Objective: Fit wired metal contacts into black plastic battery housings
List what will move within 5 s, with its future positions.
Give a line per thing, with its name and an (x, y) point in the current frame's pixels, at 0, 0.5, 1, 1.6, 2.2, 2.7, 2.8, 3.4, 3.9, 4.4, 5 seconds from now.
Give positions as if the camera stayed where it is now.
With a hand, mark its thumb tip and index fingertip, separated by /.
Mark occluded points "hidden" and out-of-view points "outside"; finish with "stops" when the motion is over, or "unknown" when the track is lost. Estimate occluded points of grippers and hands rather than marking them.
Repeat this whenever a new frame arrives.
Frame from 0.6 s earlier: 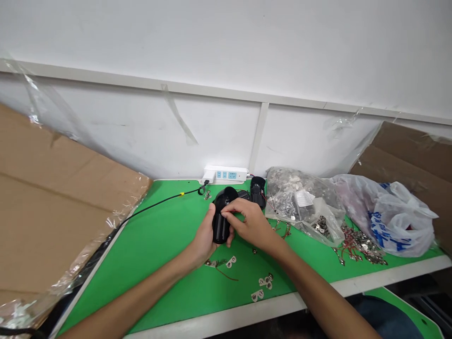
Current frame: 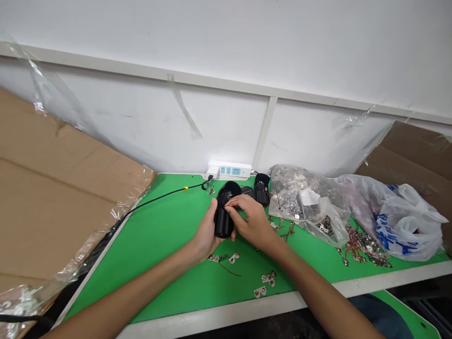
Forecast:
black plastic battery housing: (227, 211) (228, 210) (229, 202) (236, 204) (232, 209) stops
metal contact with red wire: (226, 207) (228, 206) (226, 207) (230, 218) (224, 222) (226, 226) stops
right hand: (229, 208)/(226, 211) (230, 207)/(227, 209) (230, 210)/(226, 205) (237, 212)/(244, 181) (232, 222)/(239, 186) (231, 224)/(237, 189) stops

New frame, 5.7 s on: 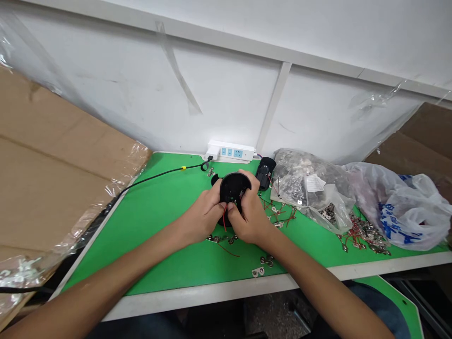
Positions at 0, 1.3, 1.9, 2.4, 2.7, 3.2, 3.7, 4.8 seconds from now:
black plastic battery housing: (234, 193) (230, 193) (233, 187) (229, 187) (223, 193) (222, 196) (220, 198) (232, 191)
metal contact with red wire: (225, 209) (225, 208) (241, 181) (232, 181) (226, 188) (224, 192) (221, 192) (225, 206)
left hand: (226, 203)/(238, 192) (228, 200)/(237, 187) (228, 183)/(230, 192) (222, 178)/(230, 186) (218, 177)/(234, 191) (216, 179)/(226, 190) (216, 178)/(221, 194) (224, 200)/(238, 183)
right hand: (230, 207)/(239, 173) (231, 205)/(235, 174) (236, 190)/(238, 172) (234, 186)/(230, 185) (228, 191)/(225, 189) (228, 195)/(223, 196) (223, 194)/(220, 198) (230, 205)/(232, 175)

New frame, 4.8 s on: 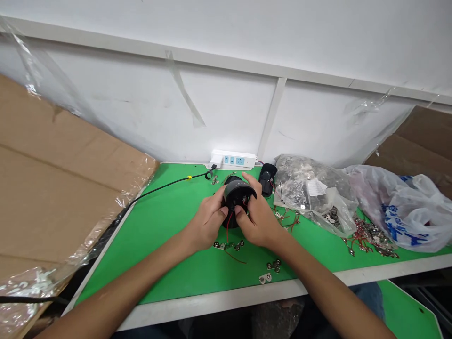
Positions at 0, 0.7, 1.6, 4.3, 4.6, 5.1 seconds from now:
black plastic battery housing: (237, 198) (238, 201) (238, 201) (240, 213) stops
left hand: (231, 206)/(243, 189) (232, 216)/(242, 192) (231, 215)/(240, 195) unknown
right hand: (237, 211)/(237, 182) (238, 218)/(238, 180) (235, 216)/(233, 189) (242, 214)/(231, 187) (244, 213)/(228, 191) (245, 208)/(228, 194)

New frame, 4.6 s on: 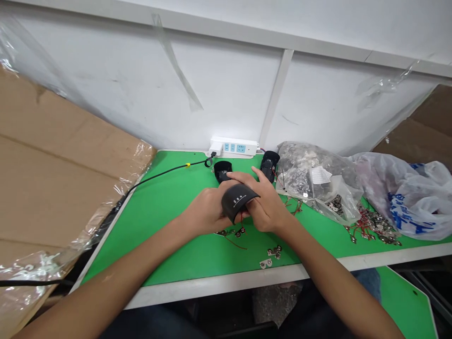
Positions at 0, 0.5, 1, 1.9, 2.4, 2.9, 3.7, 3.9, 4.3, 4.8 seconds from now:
black plastic battery housing: (239, 200) (240, 197) (238, 194) (233, 187) (238, 190) (238, 192) (241, 197) (244, 206) (238, 193) (230, 175)
right hand: (243, 200)/(226, 177) (244, 195)/(226, 181) (242, 193)/(225, 181) (241, 188)/(245, 181) (234, 195)/(233, 193) (238, 189)/(237, 189) (261, 165)/(241, 170) (257, 168)/(238, 171) (239, 185)/(240, 159) (228, 198)/(237, 160)

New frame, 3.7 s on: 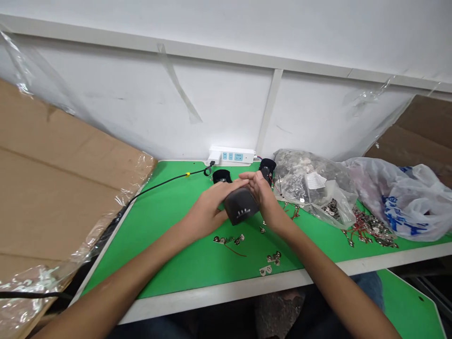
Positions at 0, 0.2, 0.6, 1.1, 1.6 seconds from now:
black plastic battery housing: (240, 203) (243, 212) (237, 200) (229, 183) (231, 188)
left hand: (239, 204)/(250, 184) (235, 204)/(253, 189) (227, 197)/(243, 180) (222, 185)/(219, 156) (213, 180)/(218, 166)
right hand: (258, 173)/(240, 178) (254, 176)/(236, 179) (238, 193)/(238, 167) (228, 205)/(236, 169) (231, 201)/(238, 171)

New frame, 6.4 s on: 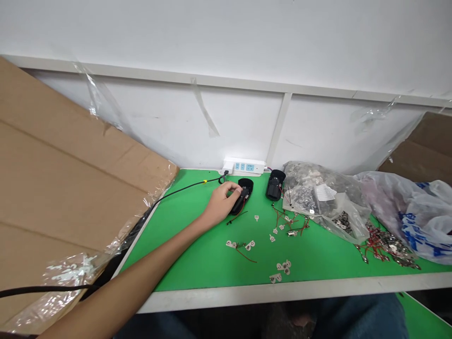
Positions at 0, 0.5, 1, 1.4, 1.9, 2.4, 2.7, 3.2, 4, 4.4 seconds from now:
black plastic battery housing: (242, 195) (241, 193) (243, 190) (237, 177) (235, 180) stops
metal contact with thin brown wire: (237, 249) (237, 249) (237, 249) (237, 249) (237, 249) (237, 249) (237, 249) (237, 249) (237, 249) (218, 262)
small metal spring contact plate: (250, 245) (250, 245) (250, 245) (250, 245) (250, 245) (250, 226) (247, 225) hidden hidden hidden
left hand: (241, 189)/(242, 192) (245, 196)/(240, 190) (243, 198)/(238, 189) (237, 182)/(238, 182) stops

